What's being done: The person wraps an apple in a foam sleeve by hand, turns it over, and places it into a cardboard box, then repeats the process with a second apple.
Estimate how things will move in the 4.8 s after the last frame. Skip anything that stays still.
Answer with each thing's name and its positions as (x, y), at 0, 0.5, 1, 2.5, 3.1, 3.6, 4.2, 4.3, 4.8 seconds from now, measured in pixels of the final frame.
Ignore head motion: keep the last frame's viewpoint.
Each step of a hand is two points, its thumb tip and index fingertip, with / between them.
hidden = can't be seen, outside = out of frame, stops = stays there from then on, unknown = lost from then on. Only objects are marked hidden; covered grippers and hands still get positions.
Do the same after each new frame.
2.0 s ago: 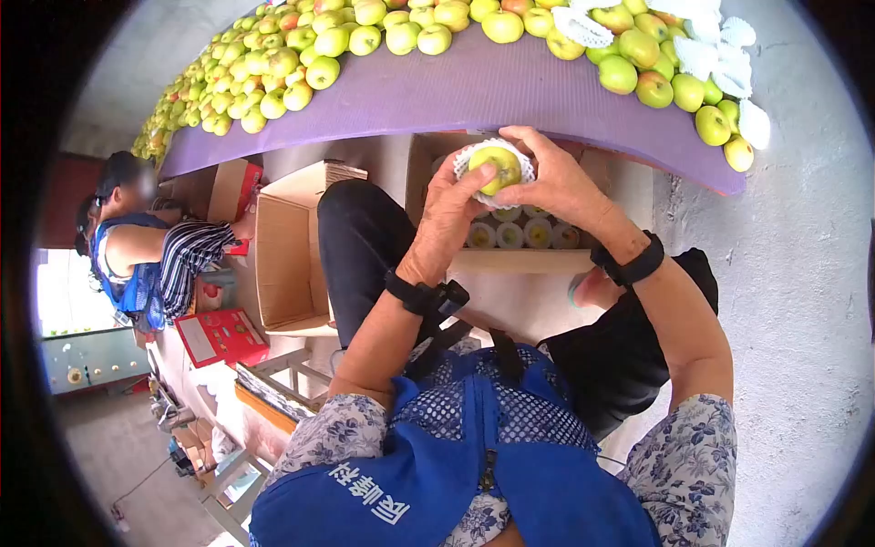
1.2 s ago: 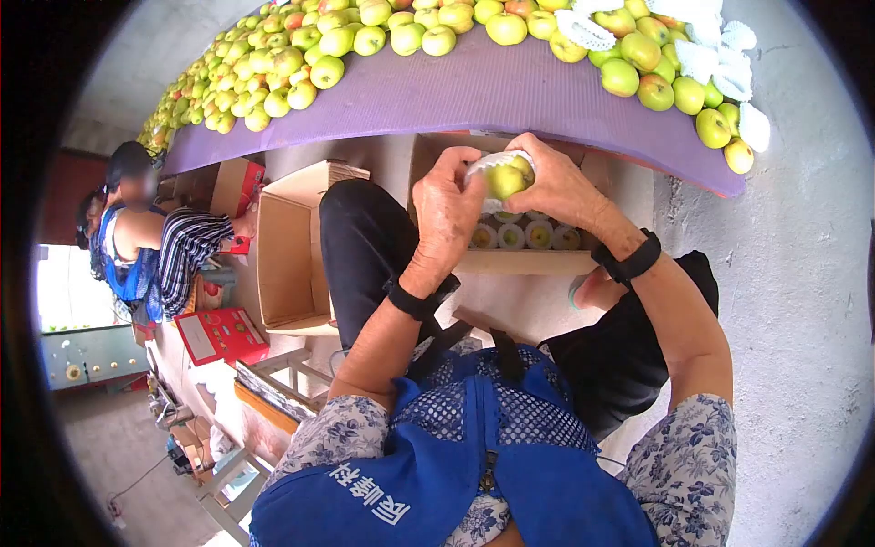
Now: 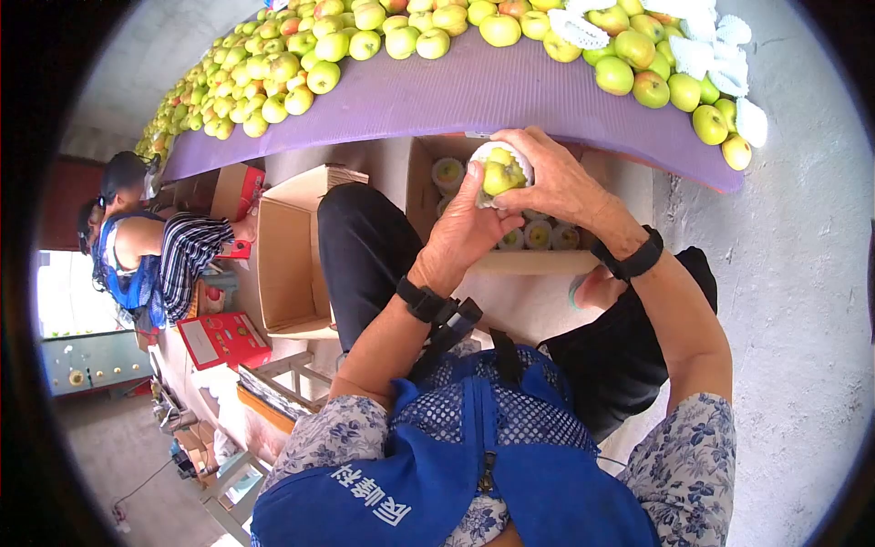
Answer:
yellow-green apple: (500, 174) (453, 168) (406, 195) (414, 206) (418, 194) (433, 184) (418, 213) stops
white foam net sleeve: (500, 170) (455, 172) (410, 195) (420, 215) (425, 203) (439, 194) (420, 216) stops
left hand: (469, 160)/(511, 161) (414, 148)/(468, 145) (369, 171)/(432, 192) (388, 206)/(420, 198) (386, 228)/(355, 204) (390, 233)/(327, 163) (464, 266)/(355, 168) (468, 264)/(355, 166) (467, 277)/(353, 168)
right hand: (507, 199)/(500, 142) (474, 200)/(461, 129) (435, 212)/(422, 157) (412, 252)/(423, 167) (417, 232)/(445, 154) (424, 230)/(449, 145) (409, 238)/(442, 162) (411, 237)/(446, 163) (410, 241)/(442, 172)

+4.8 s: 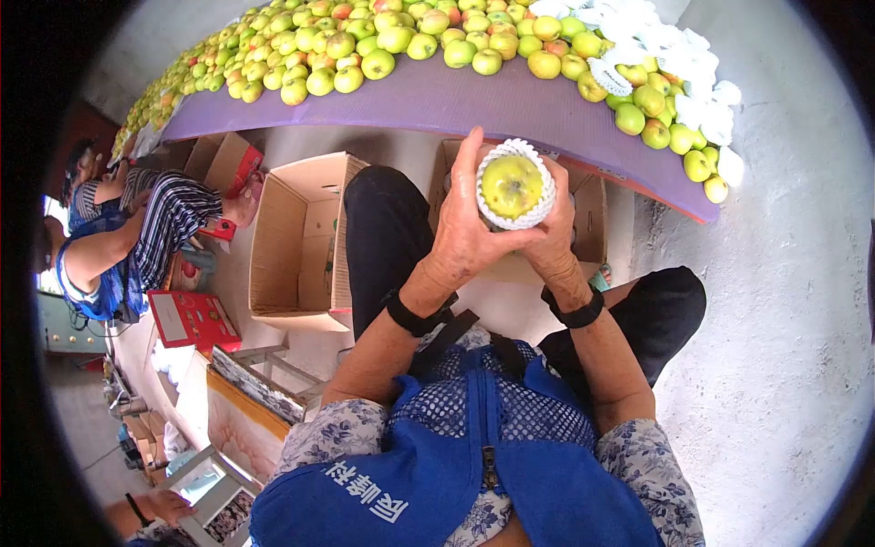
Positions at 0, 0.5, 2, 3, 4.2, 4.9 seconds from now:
yellow-green apple: (513, 186) (497, 183) (481, 192) (453, 177) (469, 183) (465, 177)
white foam net sleeve: (514, 186) (501, 185) (486, 187) (481, 169) (498, 172) (482, 172)
left hand: (544, 242)/(474, 132) (529, 228)/(482, 148) (468, 162)/(487, 167) (462, 184)/(459, 148) (487, 188)/(477, 159) (487, 185)/(473, 159)
right hand: (489, 210)/(530, 159) (482, 208)/(518, 152) (505, 195)/(489, 168) (514, 163)/(528, 145) (517, 176)/(522, 153) (510, 182)/(503, 155)

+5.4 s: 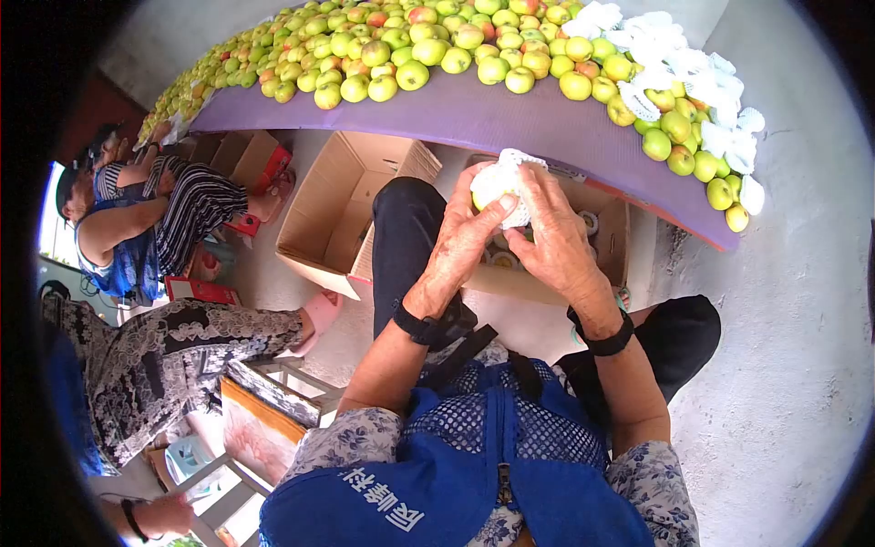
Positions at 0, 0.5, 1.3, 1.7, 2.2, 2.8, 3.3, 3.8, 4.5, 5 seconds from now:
yellow-green apple: (492, 190) (483, 190) (467, 192) (474, 196) (488, 205) (504, 224) (503, 215) (509, 205) (504, 150) (501, 150)
white foam net sleeve: (507, 186) (498, 186) (487, 188) (486, 191) (507, 206) (518, 220) (506, 220) (509, 211) (503, 160) (501, 156)
left hand: (513, 198)/(501, 169) (503, 195)/(486, 171) (468, 178)/(475, 169) (463, 180)/(484, 173) (491, 197)/(494, 182) (499, 214)/(515, 196) (462, 198)/(502, 189) (473, 207)/(500, 173) (458, 140)/(502, 122) (456, 148)/(490, 130)
right hand: (515, 227)/(523, 166) (515, 231)/(515, 168) (510, 228)/(493, 181) (520, 197)/(517, 183) (524, 200)/(515, 171) (538, 179)/(530, 182) (546, 213)/(535, 187) (556, 202)/(557, 183) (546, 185)/(554, 166) (523, 192)/(529, 163)

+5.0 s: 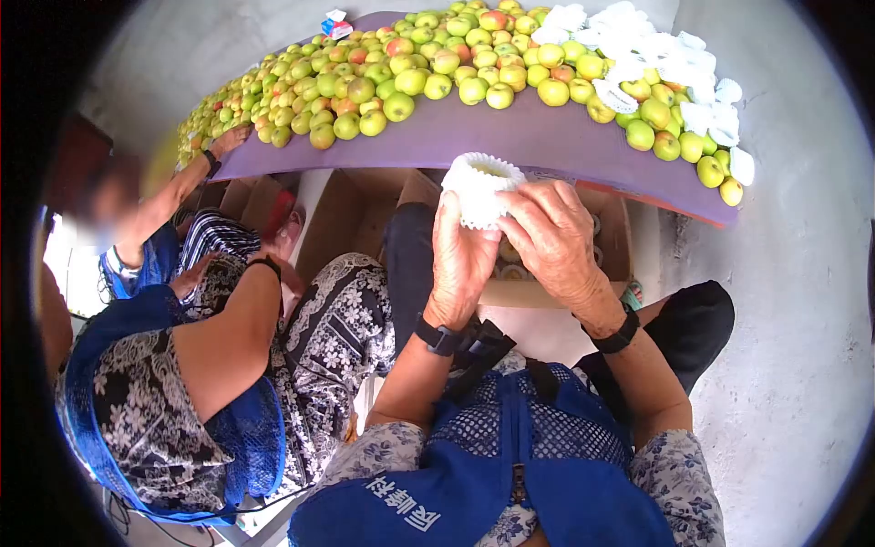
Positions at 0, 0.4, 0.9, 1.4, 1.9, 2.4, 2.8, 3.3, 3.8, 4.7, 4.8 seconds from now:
yellow-green apple: (483, 185) (480, 189) (480, 193) (476, 195) (498, 201) (506, 199) (516, 203) (502, 223) (504, 231) (513, 223) (513, 223)
white foam net sleeve: (483, 191) (480, 196) (479, 202) (475, 203) (495, 207) (504, 204) (516, 208) (505, 227) (504, 233) (512, 225) (512, 224)
left hand: (442, 192)/(471, 165) (439, 196)/(472, 172) (438, 204)/(471, 177) (421, 207)/(462, 175) (449, 210)/(493, 183) (467, 218)/(496, 192) (457, 215)/(502, 190) (498, 224)/(503, 203) (501, 225)/(499, 203) (502, 218)/(510, 205) (501, 217)/(510, 204)
right hand: (507, 220)/(505, 197) (510, 215)/(506, 200) (507, 243)/(505, 230) (501, 246)/(514, 204) (475, 244)/(518, 169) (486, 249)/(523, 168) (497, 249)/(536, 170) (499, 260)/(516, 190) (489, 267)/(507, 189) (498, 263)/(519, 191) (498, 261)/(519, 191)

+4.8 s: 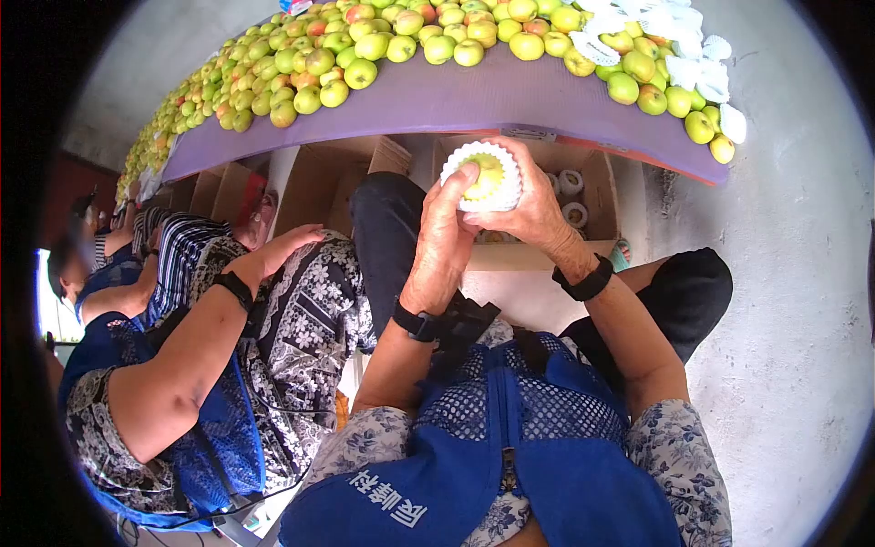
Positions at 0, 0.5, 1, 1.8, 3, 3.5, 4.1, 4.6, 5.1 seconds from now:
yellow-green apple: (483, 176) (481, 173) (477, 169) (561, 144) hidden hidden hidden hidden hidden
white foam net sleeve: (481, 178) (481, 175) (476, 169) (559, 150) (560, 181) hidden hidden hidden hidden
left hand: (467, 169)/(479, 157) (472, 165)/(468, 151) (470, 163)/(460, 145) (519, 106)/(518, 115) (513, 171)/(539, 161) (538, 196)/(555, 180) (542, 204)/(560, 188) (548, 202)/(558, 187) (542, 194)/(551, 178)
right hand: (468, 221)/(488, 140) (465, 218)/(505, 126) (487, 175)/(501, 132) (566, 147)/(558, 128) (570, 188)/(568, 170) (567, 209)/(560, 200) (558, 193)/(558, 187) (567, 187)/(559, 190) (577, 192)/(561, 192)

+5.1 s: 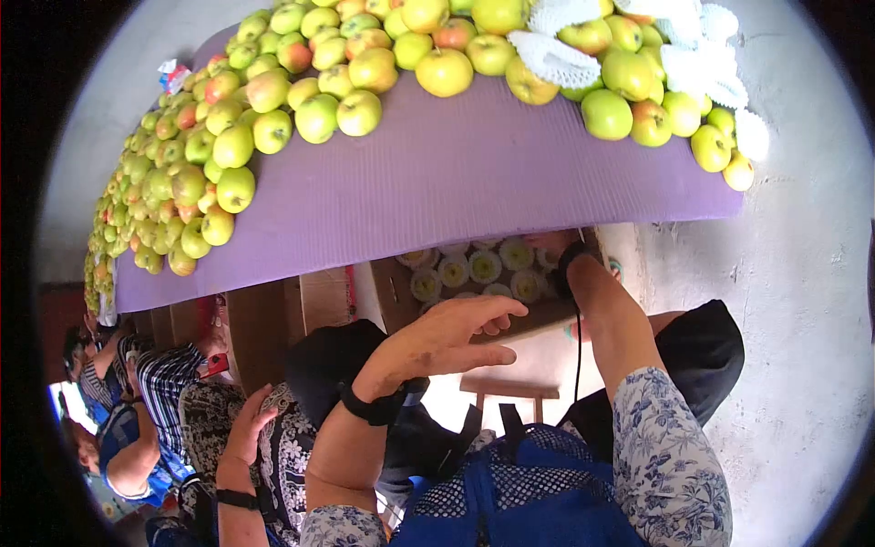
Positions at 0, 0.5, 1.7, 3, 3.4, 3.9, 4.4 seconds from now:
white foam net sleeve: (554, 59) (554, 59) (511, 42) (438, 222) (494, 213) (524, 248) (500, 258)
left hand: (511, 357)/(519, 310) (496, 340)/(508, 296) (452, 265)/(470, 235) (421, 228)/(427, 208) (476, 255)/(477, 234) (489, 233)/(511, 212) (443, 233)/(469, 197)
right hand: (548, 215)/(529, 216) (523, 253)/(525, 248) (551, 128)/(536, 90) (502, 251)/(484, 186) (511, 216)/(513, 187) (532, 235)/(519, 212) (526, 245)/(533, 226)

